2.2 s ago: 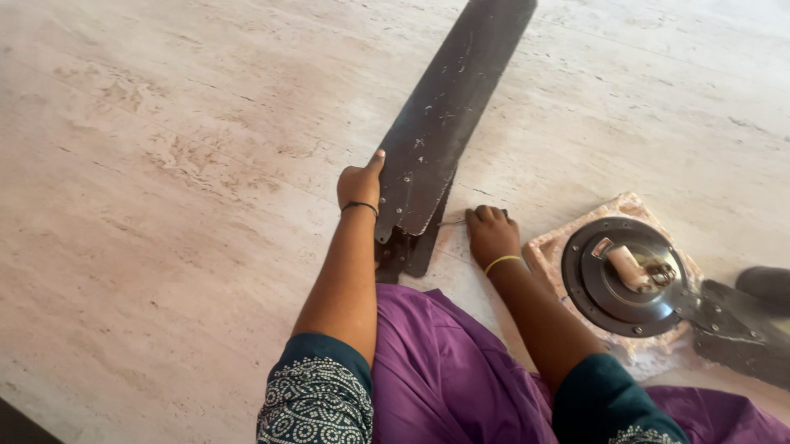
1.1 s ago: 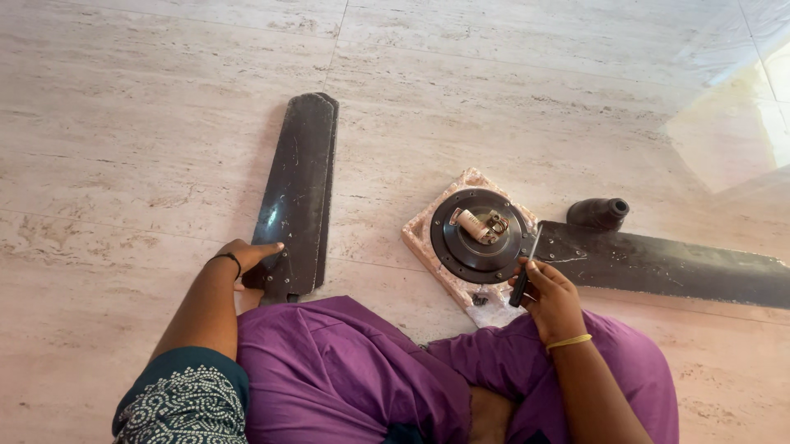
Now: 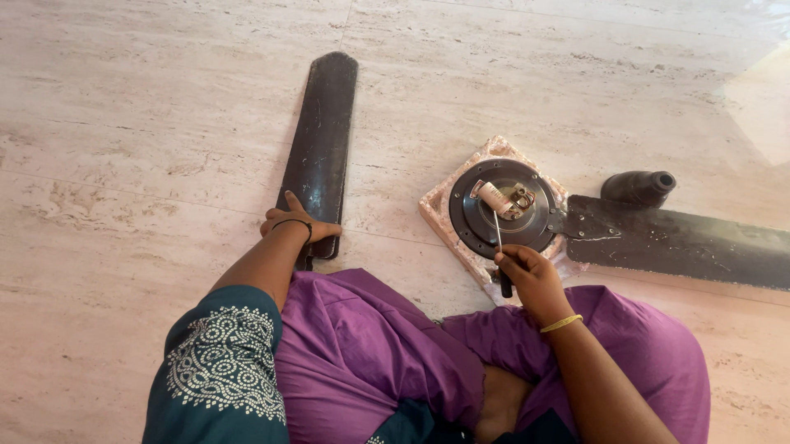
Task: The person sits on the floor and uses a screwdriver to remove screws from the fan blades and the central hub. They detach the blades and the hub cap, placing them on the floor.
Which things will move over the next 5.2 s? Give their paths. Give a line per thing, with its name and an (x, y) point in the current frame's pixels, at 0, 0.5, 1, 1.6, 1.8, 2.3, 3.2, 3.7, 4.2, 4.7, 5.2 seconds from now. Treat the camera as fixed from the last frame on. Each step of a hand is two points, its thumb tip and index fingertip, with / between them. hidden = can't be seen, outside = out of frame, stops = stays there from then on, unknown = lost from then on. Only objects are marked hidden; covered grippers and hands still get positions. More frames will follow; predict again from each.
black-handled screwdriver: (501, 257) (499, 256) (496, 260) (494, 260) (493, 259) (496, 257) (626, 200) (623, 195) (607, 198) (605, 196) (601, 194)
left hand: (341, 232)/(285, 193) (345, 233)/(286, 194) (345, 231)/(288, 193) (345, 231)/(289, 193) (346, 231)/(288, 193) (347, 234)/(291, 195) (347, 194)/(325, 174) (360, 173)/(345, 180) (481, 246)/(469, 206) (479, 246)/(465, 211) (474, 247)/(467, 208)
right hand: (500, 258)/(496, 253) (497, 258)/(493, 254) (493, 262)/(490, 255) (492, 264)/(490, 255) (491, 263)/(490, 255) (495, 263)/(495, 257) (628, 199)/(653, 187) (612, 194)/(621, 192) (604, 197)/(618, 189) (598, 204)/(612, 191) (591, 196)/(603, 185)

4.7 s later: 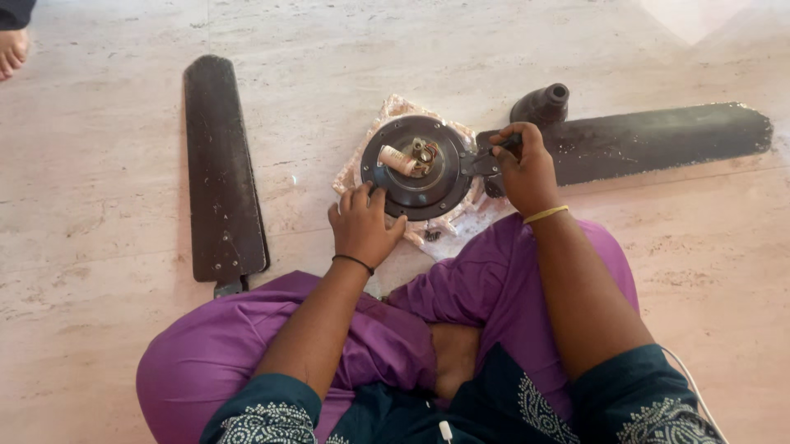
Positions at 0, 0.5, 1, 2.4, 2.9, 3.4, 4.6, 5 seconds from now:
black-handled screwdriver: (501, 146) (497, 145) (494, 147) (480, 141) stops
right hand: (498, 155)/(506, 140) (489, 149)/(496, 136) (489, 148)/(498, 136) (474, 131)/(487, 129) unknown

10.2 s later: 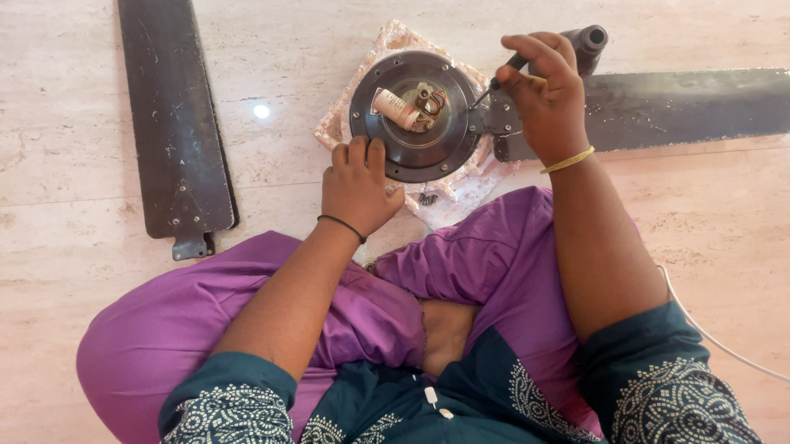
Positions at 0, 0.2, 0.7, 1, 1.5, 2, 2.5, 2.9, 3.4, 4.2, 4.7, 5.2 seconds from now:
black-handled screwdriver: (496, 83) (493, 84) (575, 36) (490, 96) (483, 100) (469, 147) (416, 211) (416, 212) (453, 171) (509, 99) (497, 104) (490, 105)
right hand: (505, 71)/(508, 48) (498, 75)/(496, 50) (551, 52)/(574, 16) (479, 108)/(493, 102) (474, 111)/(490, 105) (459, 162)/(462, 146) (428, 211)/(424, 207) (423, 211)/(427, 208) (443, 181)/(461, 174) (548, 59)/(531, 70) (520, 76)/(504, 84) (506, 73)/(493, 86)

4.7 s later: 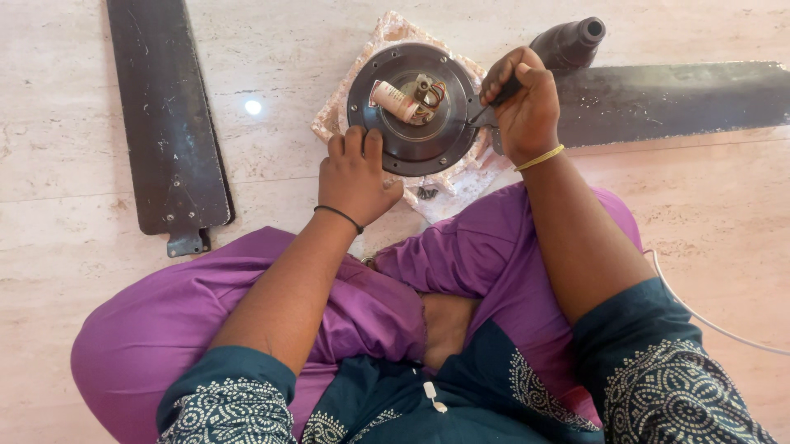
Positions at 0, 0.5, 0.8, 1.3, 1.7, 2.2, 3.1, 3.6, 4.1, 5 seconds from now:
black-handled screwdriver: (501, 96) (495, 98) (497, 93) (482, 100) (486, 100) (481, 113) (492, 99) (490, 97) (487, 105) (495, 109)
right hand: (526, 68)/(509, 77) (512, 65)/(498, 78) (517, 54)/(522, 39) (510, 66)/(493, 73) (524, 62)/(505, 70) (528, 52)/(514, 98) (531, 50)/(522, 57) (539, 51)/(524, 63) (541, 53)/(520, 75) (503, 84)/(517, 97)

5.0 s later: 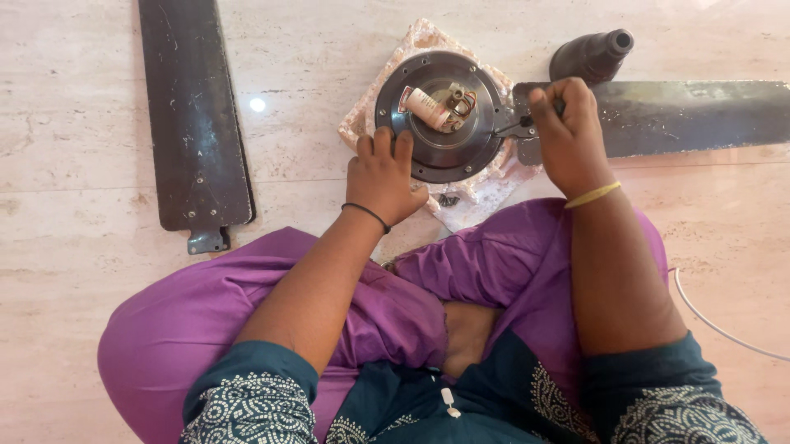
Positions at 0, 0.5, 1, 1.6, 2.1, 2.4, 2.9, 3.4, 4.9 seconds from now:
black-handled screwdriver: (527, 120) (532, 106) (532, 108) (531, 109) (533, 107) stops
right hand: (537, 96)/(549, 109) (529, 99)/(550, 73) (535, 96)/(539, 76) (537, 94)/(546, 72) (544, 90)/(547, 75) (541, 89)/(541, 72) (544, 91)/(548, 72) (547, 84)/(555, 64) (542, 80)/(546, 60)

